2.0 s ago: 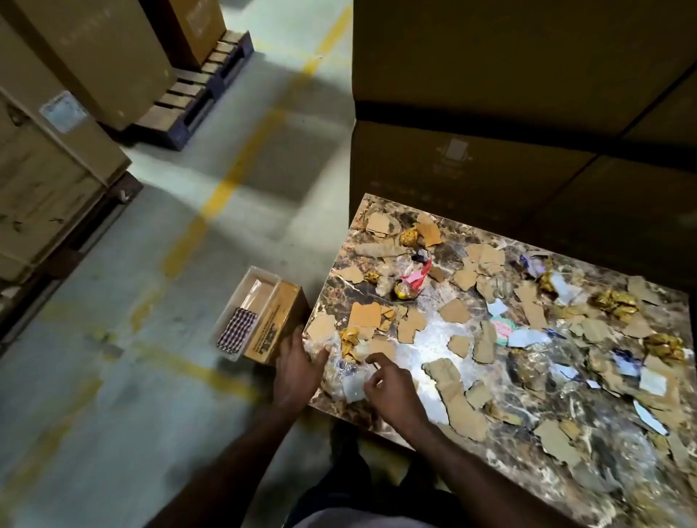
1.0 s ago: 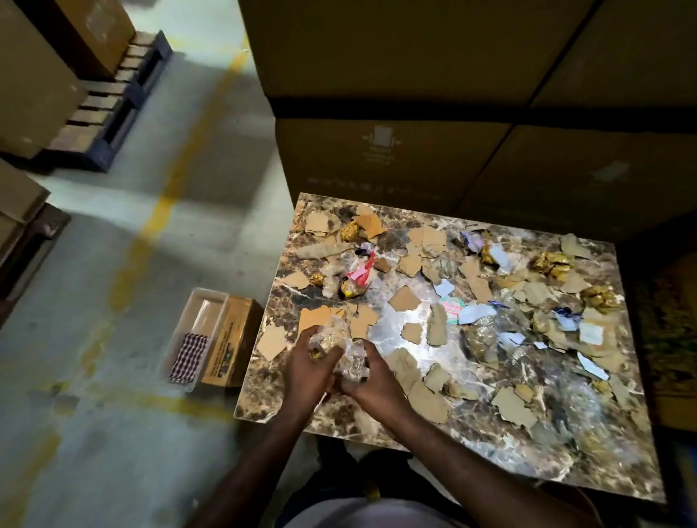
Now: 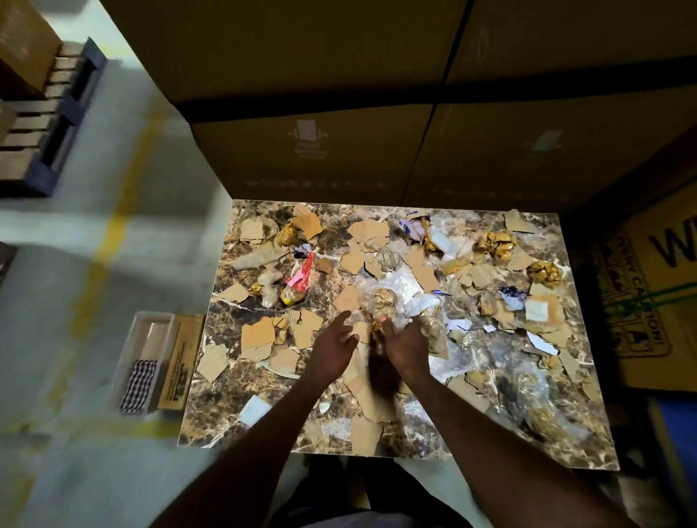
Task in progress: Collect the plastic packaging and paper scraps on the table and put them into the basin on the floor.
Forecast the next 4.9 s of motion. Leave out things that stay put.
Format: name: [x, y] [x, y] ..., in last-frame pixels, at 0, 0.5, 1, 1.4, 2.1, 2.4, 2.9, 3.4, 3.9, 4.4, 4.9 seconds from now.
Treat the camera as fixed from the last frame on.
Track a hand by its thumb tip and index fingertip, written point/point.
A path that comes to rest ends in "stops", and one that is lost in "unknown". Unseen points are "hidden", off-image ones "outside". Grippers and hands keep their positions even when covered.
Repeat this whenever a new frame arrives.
red and clear plastic wrapper bundle: [294, 281] [294, 281] [284, 281] [279, 283] [409, 302] [406, 309] [412, 303] [409, 295] stops
left hand: [356, 337]/[349, 313] [287, 332]/[289, 326] [263, 303]/[253, 268] [270, 303]/[266, 271] [381, 315]/[389, 271] [390, 322]/[401, 282] [400, 318]/[400, 271] [381, 310]/[364, 279] [266, 269]/[269, 258] [244, 235]/[244, 220] [247, 216]/[249, 221]
right hand: [386, 317]/[416, 318] [348, 335]/[350, 333] [279, 299]/[285, 268] [278, 300]/[278, 280] [408, 325]/[413, 294] [401, 341]/[407, 316] [419, 336]/[423, 317] [409, 308]/[410, 280] [319, 269]/[311, 258] [289, 236]/[281, 219] [279, 242]/[273, 229]

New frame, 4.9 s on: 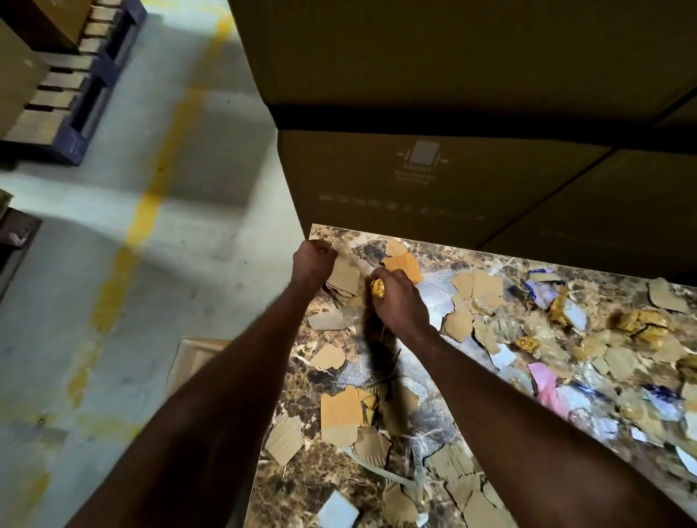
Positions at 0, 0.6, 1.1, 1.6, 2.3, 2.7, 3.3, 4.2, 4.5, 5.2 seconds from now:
crumpled yellow tape with translucent brown flap: [366, 283] [401, 289] [492, 328] [658, 432] [600, 424] [577, 423] [580, 413] [580, 413] [580, 413] hidden
long translucent tape strip: [332, 320] [332, 320] [332, 320] [332, 320] [332, 320] [332, 320] [332, 320] [381, 334] [492, 385] [584, 447]
small blue and silver wrapper: [399, 309] [399, 309] [399, 309] [399, 309] [399, 309] [399, 309] [399, 309] [396, 317] [499, 368] [568, 432]
left hand: [334, 253]/[335, 257] [365, 252]/[371, 258] [463, 296]/[468, 293] [592, 400]/[615, 389] [545, 396]/[546, 355] [536, 417]/[534, 384] [443, 349]/[444, 335] [369, 322]/[372, 322] [477, 351]/[484, 340] [564, 425]/[559, 422]
right hand: [376, 295]/[369, 276] [412, 308]/[418, 285] [489, 339]/[504, 316] [651, 439]/[671, 412] [584, 446]/[582, 405] [565, 432]/[561, 402] [547, 406]/[555, 370] [410, 325]/[400, 296] [503, 377]/[506, 358] [566, 448]/[576, 432]

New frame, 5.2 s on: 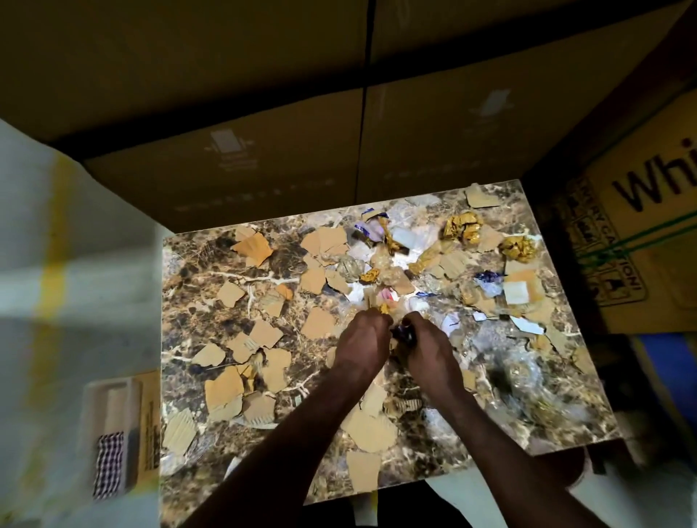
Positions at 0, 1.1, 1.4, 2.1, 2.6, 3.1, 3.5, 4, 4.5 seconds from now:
long translucent tape strip: [390, 337] [379, 312] stops
small blue and silver wrapper: [403, 332] hidden hidden hidden hidden hidden [405, 318] stops
small clear plastic and yellow tape scrap: [370, 277] [365, 274] [380, 259] [387, 364] [382, 373] stops
purple and white wrapper: [370, 229] [370, 229] [370, 229] [370, 229] [370, 229] [370, 229] [375, 225] [375, 238] [352, 269]
white scrap with crumpled brown tape: [402, 238] [402, 238] [402, 238] [402, 238] [402, 238] [402, 238] [398, 236] [394, 238] [406, 277]
left hand: [390, 327]/[391, 327] [348, 273]/[345, 249] [355, 259]/[337, 242] [374, 360]/[373, 346] [373, 357]/[369, 312] [377, 262]/[372, 233] [359, 236]/[368, 201] [369, 239]/[368, 225] [345, 270]/[338, 246]
right hand: [401, 345]/[401, 329] [377, 279]/[368, 263] [393, 265]/[388, 240] [394, 372]/[400, 342] [390, 362]/[393, 341] [415, 269]/[417, 254] [402, 244]/[399, 225] [401, 245]/[392, 228] [399, 286]/[403, 259]

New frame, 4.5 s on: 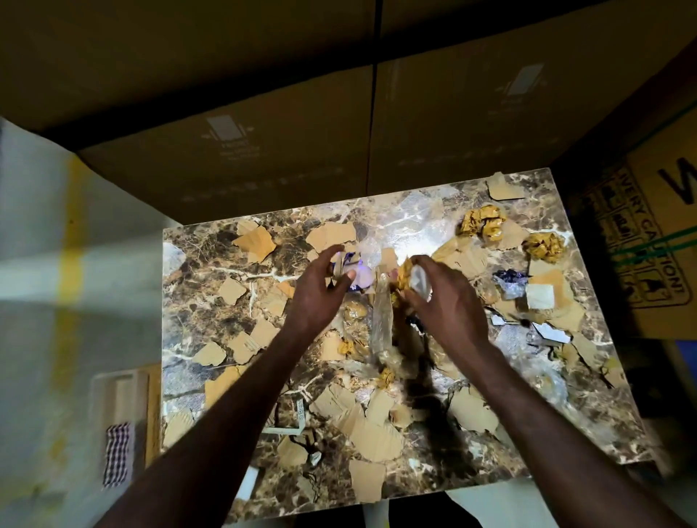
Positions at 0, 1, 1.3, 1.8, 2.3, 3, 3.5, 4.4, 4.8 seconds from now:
purple and white wrapper: [357, 271] hidden hidden hidden hidden [360, 288] stops
white scrap with crumpled brown tape: [416, 281] [383, 316] stops
large crumpled golden tape wad: [481, 223] [481, 223] [481, 223] [482, 222] [468, 213] [408, 340] [402, 339] stops
brown tape strip: [444, 256] [444, 256] [444, 256] [444, 256] [444, 256] [444, 256] [444, 256] [456, 252] [409, 303]
left hand: [350, 272]/[343, 245] [377, 257]/[371, 246] [444, 226]/[439, 218] [474, 234]/[470, 215] [467, 222]/[468, 202] [408, 342]/[423, 321] [443, 291]/[443, 268] [430, 250]/[442, 235] [380, 308]/[387, 301]
right hand: [408, 291]/[413, 262] [434, 297]/[441, 275] [502, 252]/[502, 233] [490, 242]/[503, 205] [479, 227]/[494, 207] [427, 355]/[430, 353] [483, 283]/[481, 275] [472, 256]/[467, 253] [429, 309]/[423, 294]

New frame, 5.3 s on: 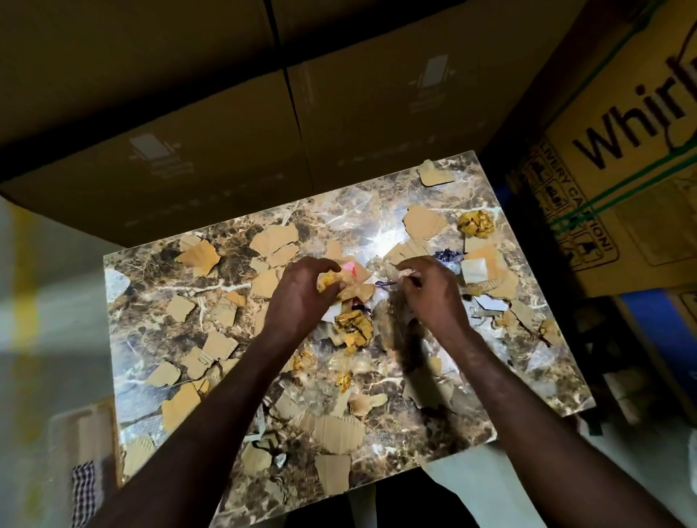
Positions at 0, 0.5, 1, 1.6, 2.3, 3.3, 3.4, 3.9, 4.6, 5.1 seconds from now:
dark blue and clear wrapper with white label: [460, 263] [455, 256] [449, 259] [382, 278] [377, 311] stops
short translucent tape strip: hidden hidden hidden [406, 257] [406, 257] [382, 253] [349, 263] [314, 320] hidden hidden
left hand: [343, 284]/[340, 269] [425, 276]/[434, 255] [423, 271]/[431, 262] [344, 287]/[354, 268] [321, 296]/[334, 276] [294, 297]/[304, 281] [288, 290]/[294, 269] [300, 334]/[308, 304] [363, 289]/[381, 256] [379, 278]/[401, 256]
right hand: [409, 279]/[401, 266] [460, 261]/[460, 246] [453, 270]/[453, 255] [375, 289]/[389, 264] [409, 283]/[409, 273] [407, 270]/[401, 272] [376, 281]/[370, 278] [317, 357]/[310, 344] [452, 316]/[445, 306] [475, 234]/[480, 200]

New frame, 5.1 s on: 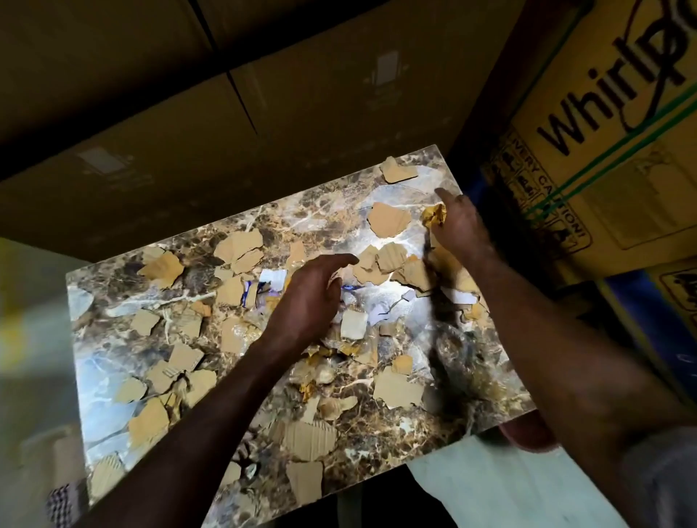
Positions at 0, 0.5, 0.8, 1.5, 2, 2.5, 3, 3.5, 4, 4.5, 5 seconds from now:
round crumpled golden tape ball: [433, 216] [400, 218] [309, 261] [257, 300] [275, 302] stops
large crumpled clear plastic film: [470, 359] [470, 359] [470, 359] [470, 359] [470, 359] [470, 359] [468, 361] [460, 354] [309, 303] [293, 325] [303, 328]
left hand: [332, 278]/[353, 254] [251, 277]/[264, 256] [241, 292]/[250, 269] [239, 294]/[245, 285] [264, 285]/[267, 267] [422, 329]/[428, 303] [470, 380]/[468, 334] [473, 371]/[469, 321] [308, 301]/[295, 262] [282, 323]/[260, 300] [277, 318]/[253, 289]
right hand: [437, 228]/[439, 193] [399, 233]/[406, 205] [310, 272]/[310, 242] [267, 299]/[247, 295] [308, 285]/[296, 270] [483, 366]/[476, 345] [462, 391]/[482, 340] [466, 374]/[473, 330] [317, 333]/[337, 286] [305, 308]/[326, 280] [330, 298]/[346, 274]

